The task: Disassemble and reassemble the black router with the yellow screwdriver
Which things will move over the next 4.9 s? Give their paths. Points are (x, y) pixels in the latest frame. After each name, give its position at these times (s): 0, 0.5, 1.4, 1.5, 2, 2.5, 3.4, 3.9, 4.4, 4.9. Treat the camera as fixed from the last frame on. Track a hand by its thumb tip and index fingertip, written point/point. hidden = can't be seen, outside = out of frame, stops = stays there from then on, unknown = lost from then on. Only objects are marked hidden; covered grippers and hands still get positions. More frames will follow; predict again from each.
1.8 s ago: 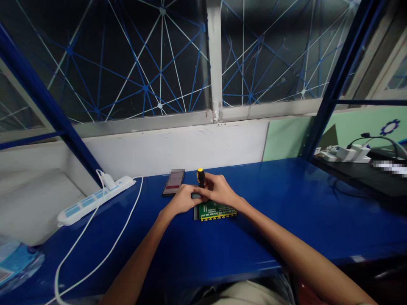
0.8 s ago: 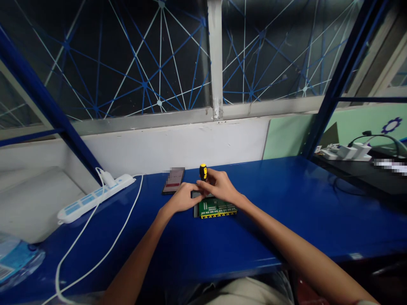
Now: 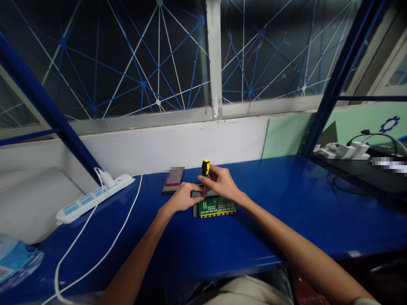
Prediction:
yellow and black screwdriver: (205, 174) (239, 163) (253, 178) (252, 178) (241, 186) stops
green router circuit board with yellow ports: (216, 206) (216, 206) (216, 206) (216, 206) (216, 206) (216, 206) (216, 206) (218, 206) (212, 185) (212, 180)
left hand: (202, 198)/(207, 197) (205, 193)/(209, 195) (241, 189)/(245, 189) (239, 187)/(243, 187) (193, 180)/(201, 177) (192, 181)/(197, 190) (219, 225)/(219, 199) (217, 220)/(219, 199) (209, 194)/(209, 179) (208, 192)/(208, 170)
right hand: (200, 178)/(202, 177) (232, 165)/(239, 169) (243, 184)/(244, 179) (241, 183)/(243, 178) (259, 170)/(250, 166) (259, 174)/(253, 177) (249, 175)/(241, 175) (236, 184)/(232, 183) (224, 196)/(220, 173) (227, 188)/(226, 170)

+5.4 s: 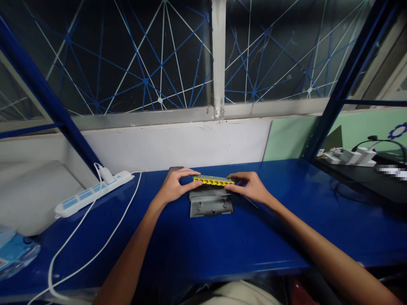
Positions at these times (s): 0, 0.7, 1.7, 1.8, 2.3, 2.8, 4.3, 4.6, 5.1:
green router circuit board with yellow ports: (213, 180) (214, 184) (212, 185) (212, 185) (211, 185) (214, 183) (211, 200) (211, 202) (213, 207)
left hand: (200, 183)/(202, 176) (202, 175)/(194, 193) (202, 176)/(196, 198) (202, 176)/(196, 198) (201, 174)/(195, 195) (201, 173)/(200, 194) (198, 212)/(204, 196) (199, 215)/(200, 198) (204, 224)/(204, 203)
right hand: (226, 187)/(227, 182) (231, 173)/(238, 187) (231, 177)/(220, 176) (230, 177)/(220, 176) (230, 178)/(219, 175) (232, 172)/(231, 186) (228, 207)/(221, 190) (228, 212)/(219, 192) (231, 217)/(224, 198)

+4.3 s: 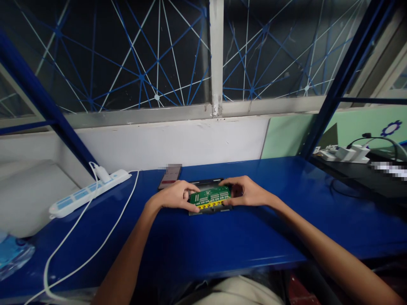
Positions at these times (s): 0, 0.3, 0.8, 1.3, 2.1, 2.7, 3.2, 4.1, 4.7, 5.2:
yellow and black screwdriver: (237, 188) hidden hidden hidden (235, 180) (234, 182) (240, 175) (242, 171) stops
left hand: (197, 210)/(202, 194) (197, 213)/(199, 196) (202, 222)/(203, 201) (202, 221)/(207, 198) (210, 202)/(207, 196) (224, 218)/(221, 198) (224, 215)/(221, 198) (225, 214)/(221, 197) stops
right hand: (226, 204)/(219, 188) (226, 209)/(217, 190) (230, 215)/(222, 196) (230, 216)/(222, 196) (232, 181)/(235, 179) (231, 183)/(233, 183) (236, 169)/(236, 170) (238, 165)/(240, 160) stops

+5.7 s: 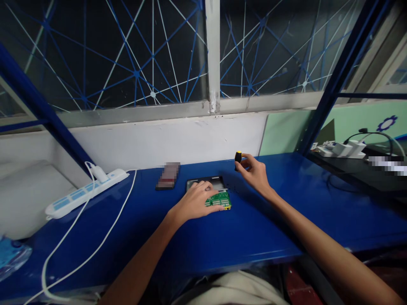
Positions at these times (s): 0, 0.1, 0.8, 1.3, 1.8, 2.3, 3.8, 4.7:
yellow and black screwdriver: (237, 166) (237, 166) (234, 167) (232, 168) (233, 167) (234, 165) (227, 169) (223, 169)
left hand: (224, 209)/(220, 195) (224, 209)/(220, 195) (224, 198)/(221, 197) (223, 197)/(222, 199) (223, 196)/(222, 198) (223, 195)/(221, 193) (218, 191)/(220, 190) (224, 186)/(227, 186)
right hand: (237, 164)/(238, 158) (237, 164)/(238, 158) (237, 160)/(237, 159) (235, 163)/(235, 161) (236, 162)/(236, 159) (237, 162)/(238, 157) (226, 172)/(224, 155) (221, 172)/(219, 154)

